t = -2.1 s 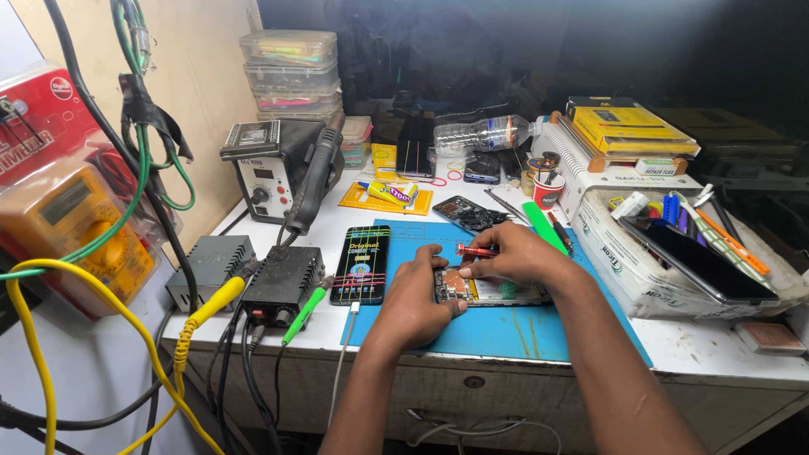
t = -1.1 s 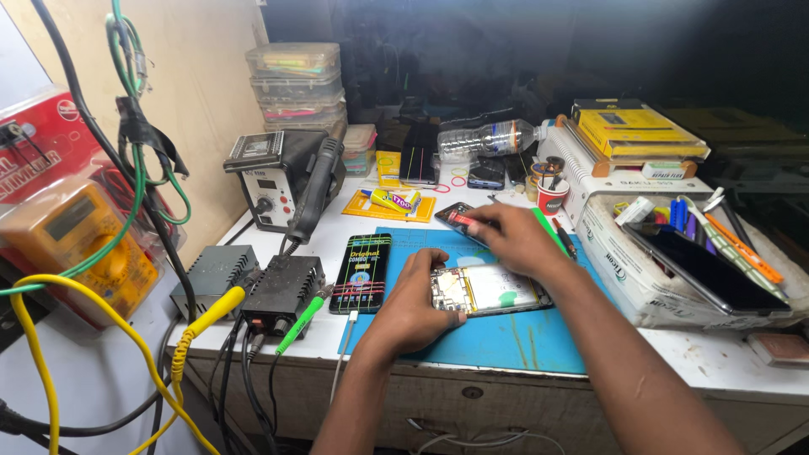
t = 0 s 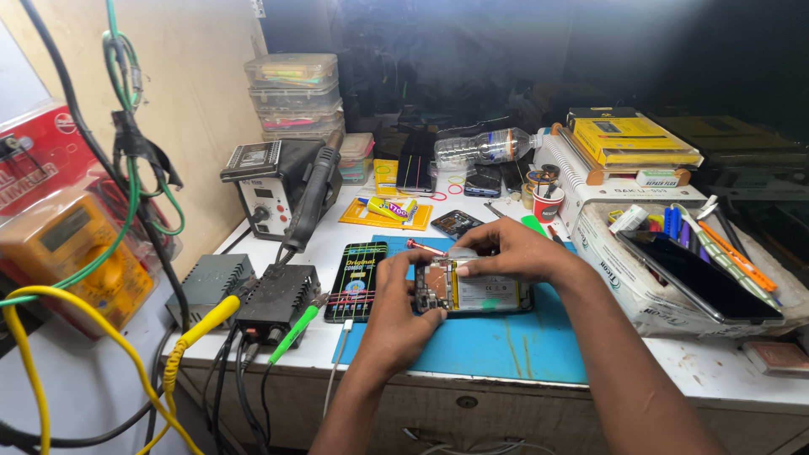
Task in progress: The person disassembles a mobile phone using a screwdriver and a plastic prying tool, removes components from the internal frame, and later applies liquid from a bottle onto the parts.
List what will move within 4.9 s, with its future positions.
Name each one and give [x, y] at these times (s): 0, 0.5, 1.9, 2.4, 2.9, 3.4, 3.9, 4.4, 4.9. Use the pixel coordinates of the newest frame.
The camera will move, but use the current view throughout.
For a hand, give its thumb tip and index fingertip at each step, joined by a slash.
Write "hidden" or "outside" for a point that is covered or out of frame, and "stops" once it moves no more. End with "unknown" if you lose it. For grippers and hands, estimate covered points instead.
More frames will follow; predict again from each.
opened smartphone with exposed battery: [473, 286] [469, 219] [463, 227] [462, 227] [467, 226] [463, 229] stops
left hand: [440, 317]/[426, 257] [469, 218]/[472, 207] [465, 224]/[466, 212] [465, 225]/[465, 212] [467, 228]/[466, 215] [465, 226]/[464, 211] [467, 228]/[465, 216] stops
right hand: [462, 274]/[452, 253] [474, 216]/[496, 178] [475, 212]/[476, 201] [473, 215]/[476, 205] [479, 219]/[484, 210] [472, 223]/[471, 207] [474, 223]/[475, 206] [475, 224]/[472, 208] [475, 222]/[489, 211]

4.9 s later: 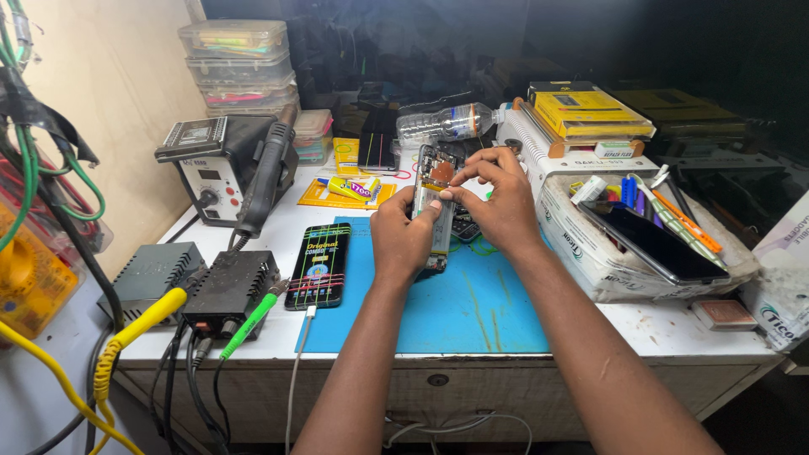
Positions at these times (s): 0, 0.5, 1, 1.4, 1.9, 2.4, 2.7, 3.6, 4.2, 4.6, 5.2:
left hand: [435, 204]/[434, 195] [426, 198]/[428, 190] [431, 203]/[432, 190] [440, 208]/[440, 194] [433, 203]/[433, 193] [438, 206]/[437, 192] [443, 208]/[441, 194] [445, 209]/[444, 196] [431, 188]/[431, 192] [416, 186]/[428, 207] [403, 184]/[428, 208]
right hand: [442, 196]/[456, 184] [441, 197]/[446, 179] [444, 191]/[448, 185] [454, 195]/[459, 187] [442, 193]/[445, 180] [439, 195]/[437, 181] [443, 194]/[445, 182] [445, 195]/[446, 184] [461, 172]/[463, 166] [463, 176]/[465, 171] [428, 216]/[423, 195]

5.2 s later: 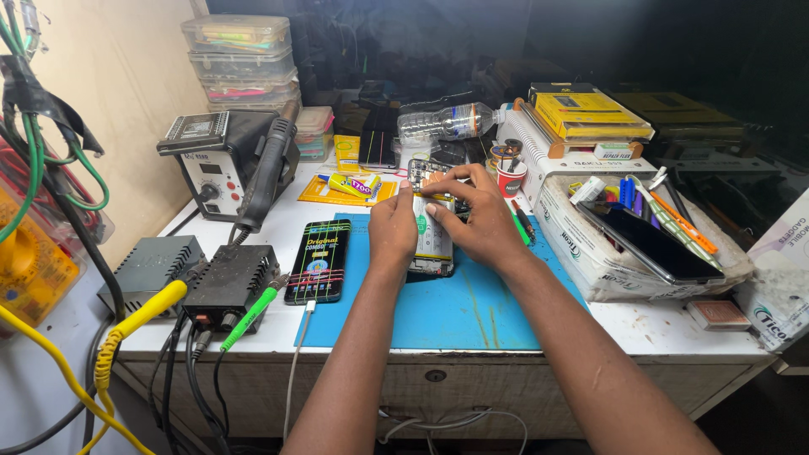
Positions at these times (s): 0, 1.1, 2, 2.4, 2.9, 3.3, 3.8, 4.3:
opened smartphone with exposed battery: [430, 219] [421, 210] [427, 213] [427, 211] [427, 209] [425, 208] [428, 211] [437, 203]
left hand: [405, 181]/[429, 206] [411, 186]/[419, 210] [426, 190]/[431, 201] [427, 188]/[434, 195] [423, 186]/[431, 193] [417, 179]/[431, 193] [403, 176]/[429, 197] [420, 172]/[430, 188]
right hand: [430, 213]/[425, 192] [453, 211]/[424, 193] [440, 199]/[447, 190] [444, 191]/[449, 190] [456, 180]/[455, 179] [452, 189]/[449, 178] [463, 180]/[460, 172] [468, 176]/[467, 169]

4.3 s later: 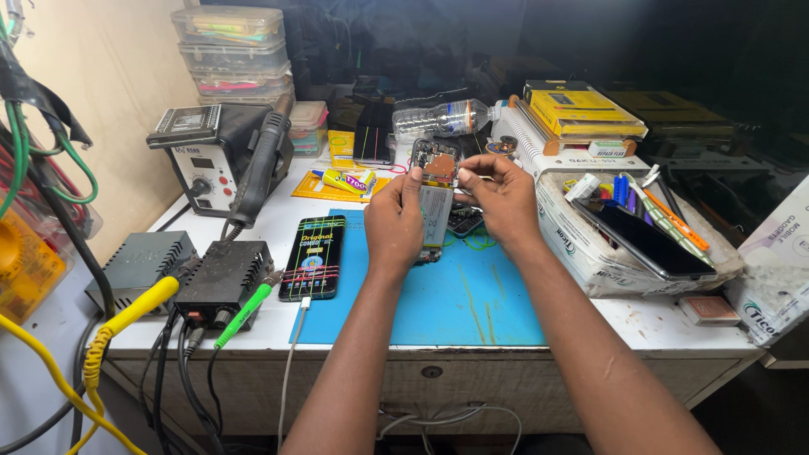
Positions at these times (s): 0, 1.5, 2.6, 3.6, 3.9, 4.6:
opened smartphone with exposed battery: [432, 200] [437, 194] [433, 196] [386, 198] [390, 199] [382, 202]
green utility knife: [511, 221] [511, 221] [511, 221] [511, 221] [511, 221] [492, 192]
left hand: [416, 168]/[426, 184] [423, 172]/[427, 187] [422, 170]/[425, 193] [345, 187]/[371, 183] [345, 183]/[372, 183] [334, 176]/[364, 169]
right hand: [463, 172]/[463, 165] [464, 169]/[460, 163] [463, 170]/[460, 167] [442, 207]/[450, 209] [434, 230]/[447, 227] [474, 186]/[478, 185]

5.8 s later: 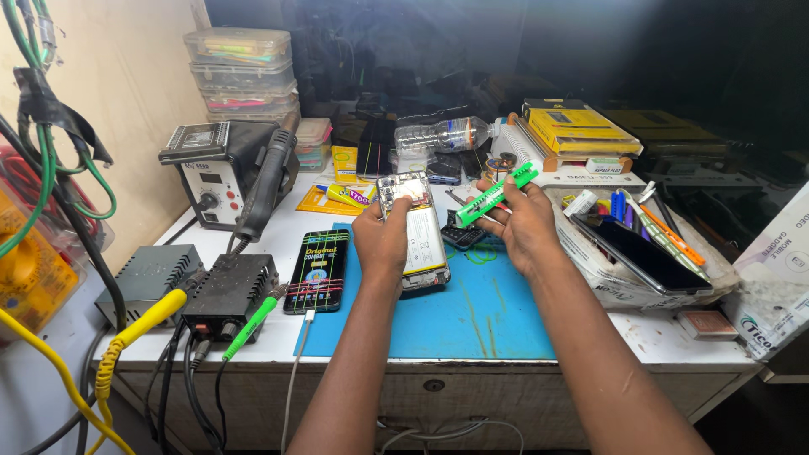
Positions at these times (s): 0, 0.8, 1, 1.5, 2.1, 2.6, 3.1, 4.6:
opened smartphone with exposed battery: [415, 230] [417, 232] [420, 234] [427, 236] [414, 226] [410, 223] [421, 222] [433, 206]
green utility knife: [497, 195] [520, 165] [511, 164] [507, 166] [493, 181] [483, 181] [495, 169] [527, 107]
left hand: [406, 198]/[411, 199] [411, 199]/[418, 200] [417, 202]/[423, 206] [427, 206]/[434, 207] [417, 198]/[412, 196] [412, 196]/[408, 188] [428, 199]/[425, 190] [431, 187]/[430, 172]
right hand: [510, 177]/[499, 177] [526, 160]/[520, 162] [514, 157]/[498, 173] [501, 165]/[493, 155] [487, 175]/[484, 162] [473, 178]/[475, 165] [497, 168]/[495, 165] [524, 101]/[538, 100]

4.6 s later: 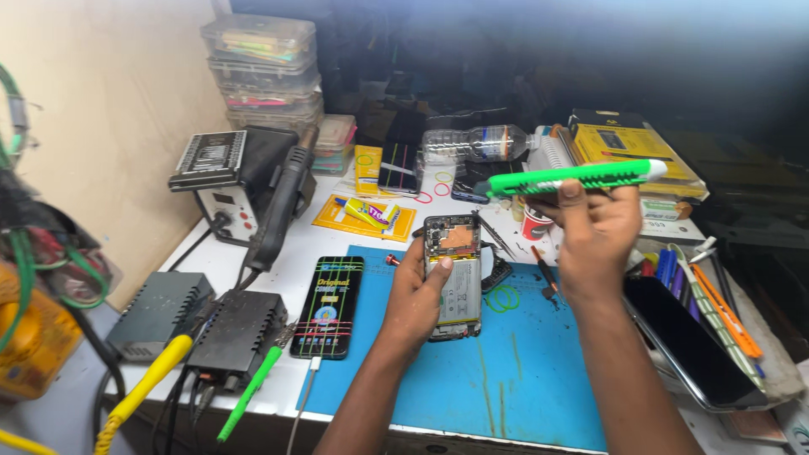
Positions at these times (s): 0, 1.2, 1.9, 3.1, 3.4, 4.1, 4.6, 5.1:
opened smartphone with exposed battery: [453, 276] [446, 280] [445, 279] [449, 283] [426, 268] [429, 272] [435, 276] [443, 283]
green utility knife: [571, 178] [548, 212] [539, 213] [534, 216] [550, 210] [528, 294] [528, 294] hidden
metal tweezers: [496, 236] [496, 236] [496, 236] [496, 236] [496, 236] [496, 236] [504, 185] [536, 198]
left hand: [452, 257]/[453, 234] [441, 258]/[432, 233] [438, 256]/[431, 232] [441, 261]/[434, 240] [409, 245]/[410, 230] [416, 249]/[417, 234] [427, 247]/[423, 229] [449, 257]/[436, 237]
right hand: [569, 179]/[585, 171] [548, 211]/[571, 193] [537, 211]/[552, 206] [547, 206]/[540, 200] [561, 198]/[542, 189] [504, 235]/[504, 227] [503, 199]/[506, 199] [499, 213]/[507, 199]

